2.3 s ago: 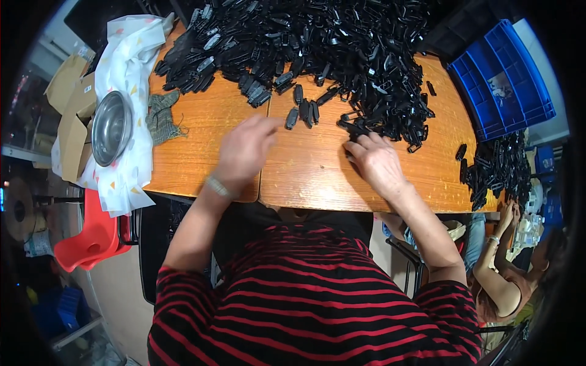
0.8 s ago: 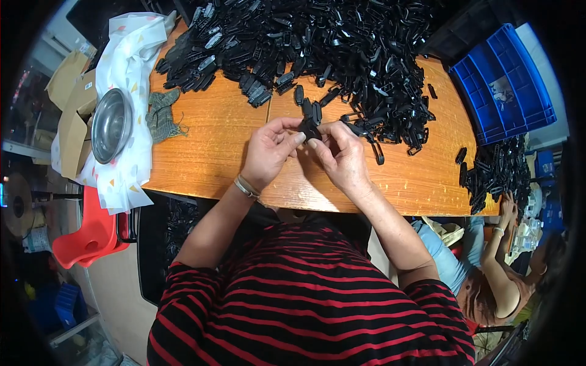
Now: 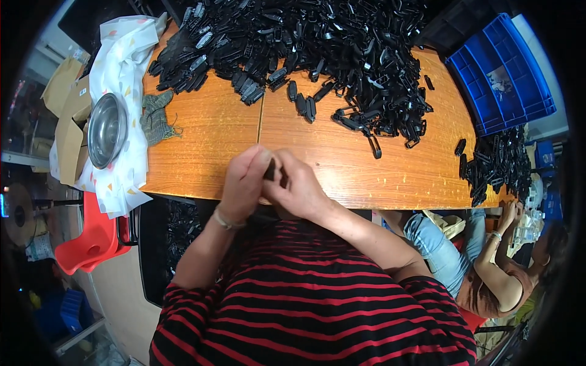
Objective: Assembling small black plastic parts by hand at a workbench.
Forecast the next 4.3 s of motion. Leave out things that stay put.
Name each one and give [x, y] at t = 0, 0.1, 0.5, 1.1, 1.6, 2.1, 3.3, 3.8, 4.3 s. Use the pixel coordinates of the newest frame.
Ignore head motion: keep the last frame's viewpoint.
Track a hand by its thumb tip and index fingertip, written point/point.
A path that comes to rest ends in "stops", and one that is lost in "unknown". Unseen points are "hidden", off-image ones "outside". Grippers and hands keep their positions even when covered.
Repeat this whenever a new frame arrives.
black plastic insert: hidden hidden hidden [302, 113] [290, 125] [286, 126] [287, 136] [265, 167] hidden
black plastic loop frame: hidden hidden hidden hidden [310, 120] [304, 147] [299, 144] [268, 169] hidden
left hand: [269, 156]/[272, 170] [248, 182]/[247, 192] [255, 139]/[259, 130] [294, 105]/[294, 104] [285, 132]/[282, 123] [284, 135]/[284, 121] [291, 142]/[293, 129] [259, 151]/[267, 169] [256, 125]/[253, 115]
right hand: [263, 179]/[272, 163] [261, 197]/[266, 182] [320, 109]/[312, 99] [320, 111]/[318, 106] [320, 124]/[316, 117] [313, 145]/[304, 136] [294, 150]/[300, 133] [259, 184]/[265, 160] [308, 121]/[306, 114]

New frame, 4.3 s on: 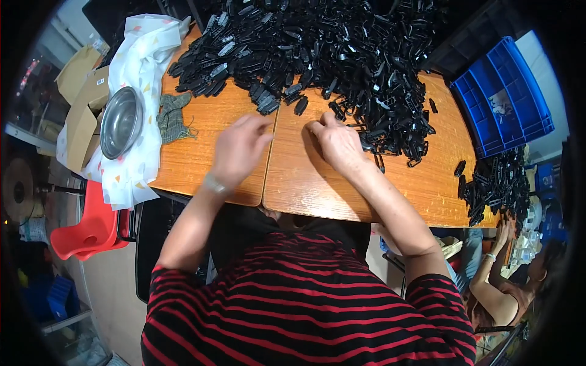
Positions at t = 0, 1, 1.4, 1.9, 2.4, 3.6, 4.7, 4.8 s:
black plastic insert: [300, 105] [294, 121] [309, 132] [314, 137] hidden hidden hidden hidden
black plastic loop frame: [323, 138] [321, 152] [321, 133] [320, 144] hidden hidden hidden hidden
black plastic insert: hidden hidden hidden hidden hidden [270, 107] [295, 140] [295, 140]
black plastic loop frame: hidden hidden hidden hidden hidden [328, 133] [306, 143] [306, 143]
left hand: [269, 135]/[266, 125] [294, 126]/[288, 117] [304, 131]/[307, 125] [311, 142]/[313, 131] [311, 144]/[319, 150] [269, 116]/[266, 107] [291, 144]/[295, 139] [291, 143]/[296, 137]
right hand: [317, 136]/[316, 129] [323, 158]/[328, 149] [321, 142]/[326, 137] [314, 150]/[323, 143] [298, 167]/[311, 147] [328, 137]/[334, 130] [304, 150]/[309, 140] [304, 150]/[309, 140]

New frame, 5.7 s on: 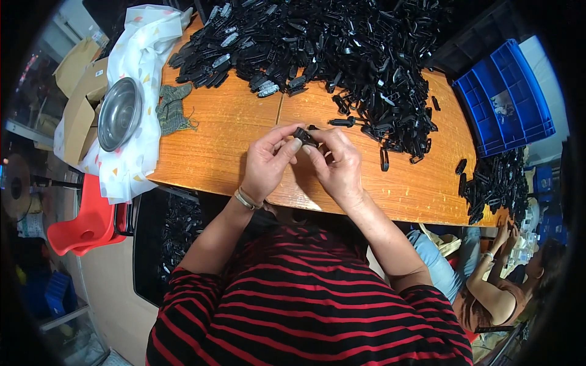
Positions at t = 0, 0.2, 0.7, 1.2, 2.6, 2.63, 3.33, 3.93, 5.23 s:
black plastic loop frame: [314, 128] [314, 128] [314, 128] [310, 130] [308, 135] [308, 135] [278, 161] hidden hidden
black plastic insert: hidden hidden hidden hidden [297, 127] [297, 128] [273, 157] hidden hidden
black plastic loop frame: [342, 122] [342, 122] [342, 122] [342, 122] [342, 122] [342, 122] [342, 122] [339, 128] [314, 124]
left hand: [300, 143]/[303, 127] [298, 146]/[303, 132] [242, 166]/[251, 182] [261, 103]/[258, 94] [296, 135]/[296, 120] [296, 136]/[296, 121] [263, 136]/[278, 154] [239, 114]/[238, 106] [298, 123]/[300, 110]
right hand: [308, 148]/[312, 135] [301, 155]/[311, 135] [260, 191]/[267, 170] [315, 137]/[314, 124] [306, 140]/[308, 125] [305, 141]/[308, 126] [264, 172]/[273, 140] [345, 132]/[347, 121] [314, 137]/[319, 123]

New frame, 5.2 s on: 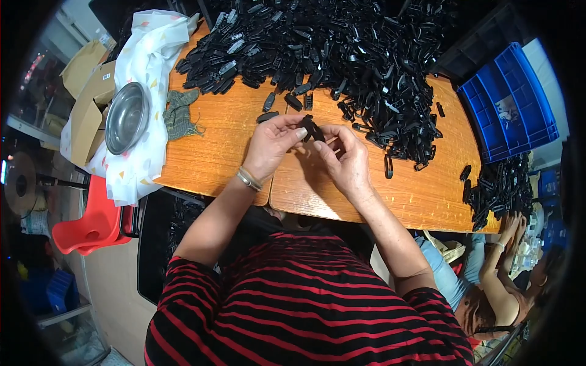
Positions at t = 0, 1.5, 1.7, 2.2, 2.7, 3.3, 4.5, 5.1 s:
black plastic loop frame: [317, 133] hidden [315, 158] [289, 168] hidden hidden hidden hidden
black plastic insert: [305, 125] hidden [311, 157] [285, 166] hidden hidden hidden hidden
black plastic insert: [266, 116] [266, 116] [266, 116] [266, 116] [266, 116] [268, 123] [297, 140] [282, 158]
black plastic loop frame: hidden hidden hidden hidden hidden [323, 152] [306, 147] [285, 165]
left hand: [302, 131]/[303, 118] [305, 151]/[314, 153] [315, 160]/[320, 152] [286, 167]/[293, 172] [205, 165]/[205, 159] [266, 119]/[263, 114] [301, 150]/[302, 131] [272, 154]/[279, 149]
right hand: [318, 144]/[322, 131] [296, 169]/[301, 147] [301, 168]/[305, 145] [284, 191]/[283, 165] [364, 127]/[362, 120] [325, 156]/[331, 148] [301, 155]/[308, 139] [269, 172]/[272, 149]

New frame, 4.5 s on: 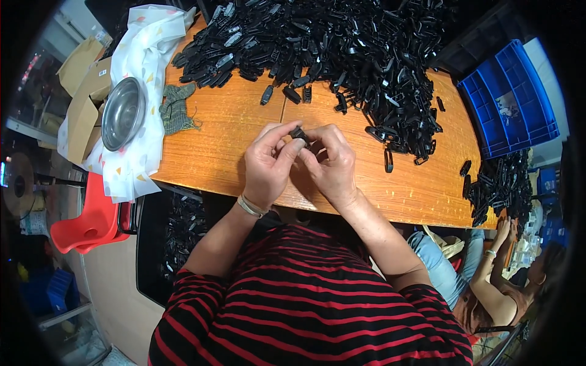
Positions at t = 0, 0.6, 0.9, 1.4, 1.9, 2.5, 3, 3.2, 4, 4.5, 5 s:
black plastic insert: [297, 133] [282, 151] hidden hidden hidden hidden hidden hidden hidden hidden hidden
black plastic loop frame: [306, 140] [284, 158] hidden hidden hidden hidden hidden hidden hidden hidden hidden
black plastic insert: [266, 94] [266, 94] [266, 94] [266, 91] [275, 97] [289, 103] [296, 116] [299, 117] [301, 130] [295, 149] hidden
black plastic loop frame: hidden hidden hidden hidden hidden [337, 99] [307, 124] [313, 120] [308, 136] [301, 152] hidden
left hand: [301, 143]/[302, 124] [272, 147]/[278, 142] [200, 182]/[201, 178] [267, 94]/[261, 87] [273, 103]/[267, 98] [286, 105]/[284, 96] [297, 123]/[301, 111] [300, 125]/[303, 109] [303, 135]/[310, 120] [300, 149]/[306, 150] [237, 146]/[237, 139]
right hand: [301, 148]/[308, 132] [268, 166]/[271, 142] [305, 141]/[306, 128] [332, 117]/[329, 111] [323, 124]/[315, 113] [340, 101]/[340, 92] [307, 138]/[313, 122] [312, 132]/[316, 117] [305, 142]/[317, 118] [286, 163]/[294, 131] [324, 123]/[330, 118]

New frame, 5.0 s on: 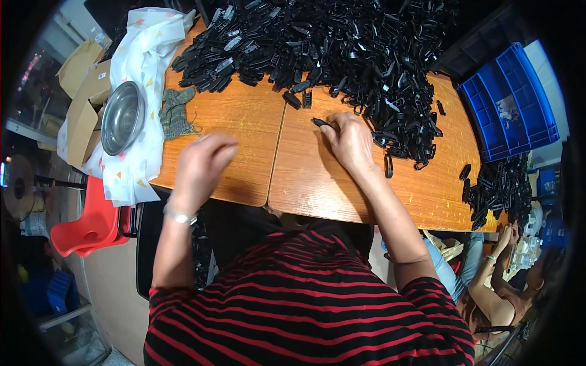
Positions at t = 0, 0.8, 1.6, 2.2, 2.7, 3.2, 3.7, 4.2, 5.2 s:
black plastic insert: [292, 100] hidden [300, 130] [301, 138] [298, 168] hidden hidden hidden hidden
black plastic loop frame: [323, 124] [313, 137] [317, 135] [310, 144] [301, 171] hidden hidden hidden hidden
handful of black plastic parts: hidden hidden hidden hidden hidden hidden [332, 81] [313, 110] [323, 120]
left hand: [236, 152]/[236, 145] [299, 93]/[286, 94] [294, 132]/[294, 120] [301, 145]/[303, 129] [293, 154]/[306, 161] [200, 194]/[200, 193] [320, 101]/[328, 72] [298, 114]/[309, 94] [310, 131]/[315, 126]
right hand: [323, 127]/[329, 123] [314, 145]/[320, 137] [314, 143]/[320, 137] [309, 150]/[313, 137] [291, 175]/[303, 151] [303, 146]/[310, 125] [352, 95]/[346, 70] [330, 118]/[326, 93] [338, 139]/[333, 128]

